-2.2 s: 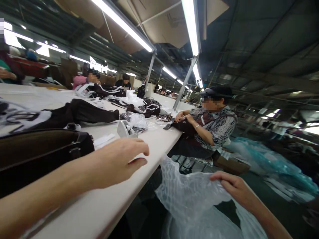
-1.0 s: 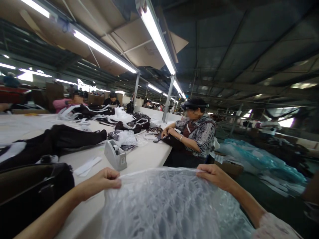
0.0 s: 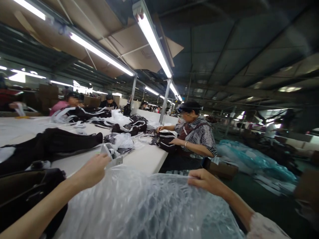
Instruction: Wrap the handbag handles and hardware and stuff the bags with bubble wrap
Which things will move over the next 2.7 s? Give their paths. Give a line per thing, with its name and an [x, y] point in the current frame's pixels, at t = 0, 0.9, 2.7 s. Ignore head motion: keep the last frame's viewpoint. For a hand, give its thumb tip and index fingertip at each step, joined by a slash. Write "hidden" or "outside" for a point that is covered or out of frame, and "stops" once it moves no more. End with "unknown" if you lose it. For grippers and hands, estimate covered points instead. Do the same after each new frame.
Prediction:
clear bubble wrap sheet: [150, 206] [131, 216] [126, 208]
left hand: [103, 173]/[114, 167] [119, 176]/[113, 184] [145, 166]/[148, 169]
right hand: [187, 180]/[195, 186] [174, 200]/[180, 205] unknown

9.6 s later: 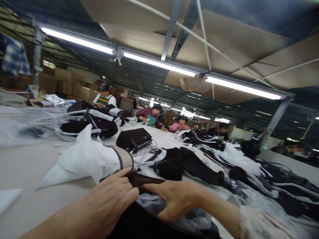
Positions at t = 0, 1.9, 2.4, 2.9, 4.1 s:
clear bubble wrap sheet: [152, 204] [184, 213] [184, 211] [184, 211] hidden
black handbag with white-wrapped handles: [152, 218] [162, 225] [170, 222] [165, 220] [192, 215]
left hand: [121, 209]/[130, 213] [161, 209]/[162, 211] [127, 197]/[143, 180] [111, 228]/[123, 181] [150, 167]/[163, 173]
right hand: [161, 223]/[144, 193] [226, 229]/outside [234, 228]/[224, 228] unknown

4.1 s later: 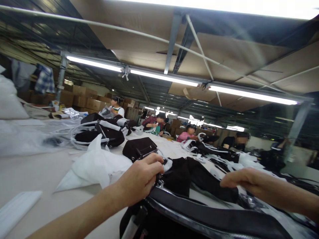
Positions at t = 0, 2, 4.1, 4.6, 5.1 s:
black handbag with white-wrapped handles: [192, 220] [163, 214] [166, 222] [158, 224] [173, 216]
left hand: [152, 172]/[164, 177] [139, 163]/[135, 166] unknown

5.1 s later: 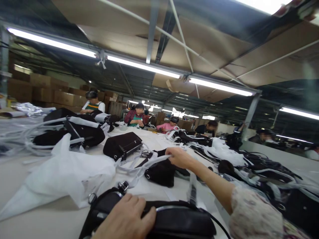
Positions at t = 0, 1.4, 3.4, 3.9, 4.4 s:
black handbag with white-wrapped handles: [157, 218] [148, 238] hidden hidden hidden
small white wrapping strip: hidden hidden hidden [88, 181] [117, 122]
left hand: [143, 229]/[150, 213] [172, 147]/[171, 145] unknown
right hand: [172, 159]/[166, 159] outside/[171, 233] [98, 188]/[89, 192] [93, 182]/[89, 186] [112, 130]/[125, 139]

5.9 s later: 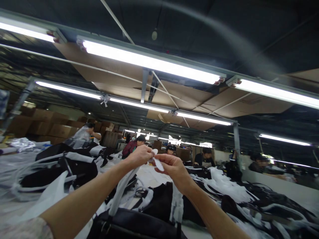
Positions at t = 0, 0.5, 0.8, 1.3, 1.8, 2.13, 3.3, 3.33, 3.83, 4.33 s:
small white wrapping strip: [158, 161] [157, 156] [156, 156] [155, 157] [152, 160] [151, 160] [152, 165] [152, 166] [152, 162] [149, 161]
left hand: [156, 156]/[152, 160] [155, 155]/[158, 156] [154, 154]/[157, 156] [153, 156]/[155, 156] [148, 157]/[151, 160] [148, 160]/[150, 157] [148, 164]/[150, 167] [148, 164]/[150, 168] [147, 165]/[151, 165] [144, 160]/[149, 160]
right hand: [156, 163]/[154, 159] [156, 157]/[160, 162] [158, 158]/[159, 163] [154, 156]/[156, 164] [151, 157]/[154, 164] [149, 157]/[152, 163] [150, 163]/[153, 169] [150, 164]/[153, 169] [149, 161]/[153, 165] [149, 155]/[151, 158]

